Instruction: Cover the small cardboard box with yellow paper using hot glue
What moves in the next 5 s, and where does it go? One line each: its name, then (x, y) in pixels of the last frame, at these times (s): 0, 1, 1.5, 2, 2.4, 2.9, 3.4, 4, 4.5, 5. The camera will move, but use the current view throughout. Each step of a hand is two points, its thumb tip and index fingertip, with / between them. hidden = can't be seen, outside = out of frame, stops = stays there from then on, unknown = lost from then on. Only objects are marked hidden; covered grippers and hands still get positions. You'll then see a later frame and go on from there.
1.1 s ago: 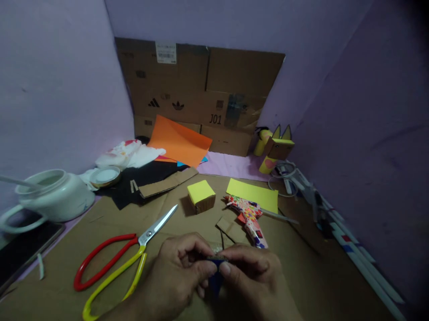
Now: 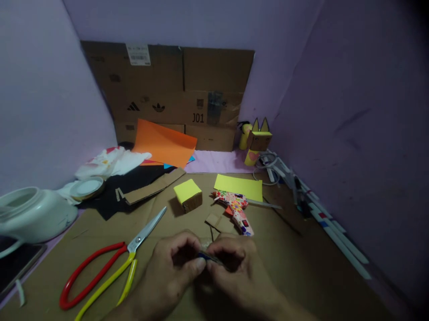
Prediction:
glossy blue-faced cardboard triangle: (208, 258) (202, 249) (204, 247) (203, 249) (200, 260) (207, 245) (209, 241) hidden hidden hidden
brown cardboard triangle: hidden (202, 242) (204, 241) (202, 240) (203, 239) (204, 237) (192, 233) (208, 244) (212, 243) (208, 238)
left hand: (205, 259)/(201, 260) (196, 246)/(188, 248) (196, 248)/(190, 249) (199, 254)/(192, 253) (195, 257)/(200, 253) (198, 246)/(200, 250) (187, 230)/(186, 238) (204, 242)/(204, 249) (209, 247)/(204, 245) (204, 247)/(202, 256)
right hand: (210, 264)/(202, 266) (205, 255)/(209, 244) (210, 249)/(215, 244) (213, 246)/(215, 242) (199, 272)/(198, 252) (205, 237)/(205, 249) (210, 232)/(208, 240) (211, 262)/(197, 229) (212, 238)/(205, 234) (205, 243)/(203, 236)

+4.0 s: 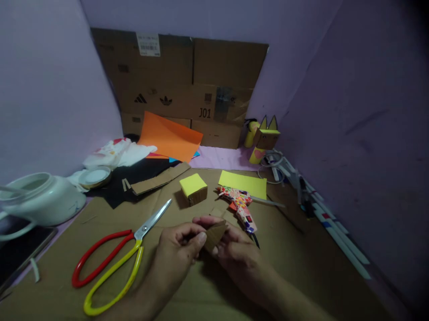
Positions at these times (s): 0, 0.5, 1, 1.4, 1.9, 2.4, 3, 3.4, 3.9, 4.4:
brown cardboard triangle: (214, 235) (218, 235) (214, 230) (213, 232) (214, 233) (214, 237) (212, 241) (215, 238) (212, 241) (216, 250)
left hand: (210, 234)/(209, 240) (215, 238)/(209, 236) (210, 238)/(208, 246) (211, 239)/(213, 248) (210, 241)/(215, 252) (213, 235)/(215, 243) (214, 246)/(214, 233) (213, 251)/(214, 237) (214, 254)/(206, 256) (219, 254)/(215, 259)
right hand: (217, 251)/(204, 221) (219, 229)/(212, 225) (212, 234)/(209, 228) (211, 235)/(211, 243) (212, 236)/(213, 246) (215, 231)/(221, 239) (214, 237)/(215, 241) (210, 244)/(215, 251) (210, 242)/(211, 254) (209, 241)/(217, 257)

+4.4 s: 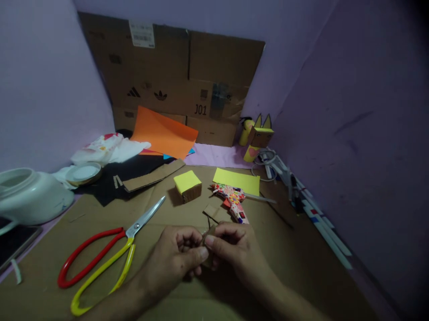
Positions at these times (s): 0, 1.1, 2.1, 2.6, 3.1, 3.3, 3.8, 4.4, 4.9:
brown cardboard triangle: (209, 246) (198, 227) (198, 229) (205, 238) (207, 232) (208, 232) (205, 236) (204, 231) (209, 233)
left hand: (213, 250)/(208, 255) (203, 230)/(192, 238) (204, 233)/(193, 240) (208, 246)/(209, 254) (210, 244)/(216, 251) (210, 244)/(216, 252) (207, 240)/(199, 246) (205, 235)/(197, 241) (208, 243)/(210, 251)
right hand: (203, 237)/(210, 253) (203, 237)/(206, 255) (201, 241)/(207, 254) (203, 239)/(207, 246) (207, 232)/(206, 242) (207, 230)/(207, 240) (209, 226)/(208, 240) (209, 232)/(208, 233) (203, 238)/(213, 245)

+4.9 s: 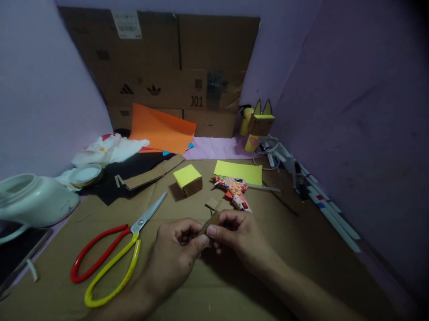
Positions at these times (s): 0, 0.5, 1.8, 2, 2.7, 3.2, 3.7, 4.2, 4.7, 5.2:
glossy blue-faced cardboard triangle: hidden hidden (210, 253) (205, 261) (207, 245) (203, 246) (203, 248) (210, 238) (211, 241) (212, 243)
left hand: (210, 235)/(212, 243) (209, 238)/(213, 240) (194, 235)/(200, 240) (199, 242)/(197, 242) (208, 246)/(204, 244) (201, 243)/(199, 259) (200, 238)/(201, 252) (180, 203)/(190, 213) (187, 228)/(199, 218) (190, 238)/(199, 245)
right hand: (203, 231)/(214, 236) (204, 228)/(210, 231) (227, 268)/(209, 255) (215, 272)/(201, 263) (198, 260)/(207, 251) (195, 263)/(205, 253) (198, 260)/(206, 251) (208, 239)/(208, 238) (209, 242)/(210, 241) (212, 231)/(210, 250)

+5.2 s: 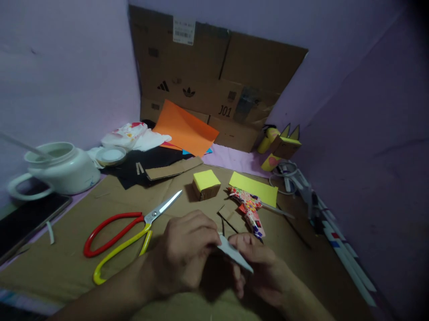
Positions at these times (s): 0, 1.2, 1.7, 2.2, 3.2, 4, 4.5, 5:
scissors with red and yellow handles: (148, 219) (148, 219) (151, 234) (155, 252) (197, 270) (167, 234) (153, 217) (155, 215)
brown cardboard triangle: hidden (228, 237) (228, 240) (242, 240) (238, 257) (237, 240) (229, 243) (225, 241)
left hand: (211, 242)/(220, 251) (225, 247)/(221, 246) unknown
right hand: (234, 240)/(226, 259) (226, 243)/(226, 244) (228, 242)/(225, 243) (242, 245)/(239, 245) (238, 265)/(238, 261) (237, 244)/(236, 242) (229, 248)/(230, 248) (227, 246)/(232, 235)

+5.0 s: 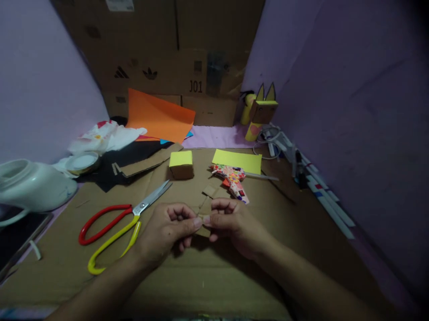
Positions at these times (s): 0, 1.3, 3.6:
scissors with red and yellow handles: (136, 211) (136, 211) (187, 240)
brown cardboard triangle: (204, 218) (201, 216) (215, 220)
left hand: (204, 219)/(195, 225) (201, 221)/(191, 225) (160, 267)/(187, 224)
right hand: (202, 223)/(211, 211) (206, 221)/(208, 210) (206, 232)/(211, 234)

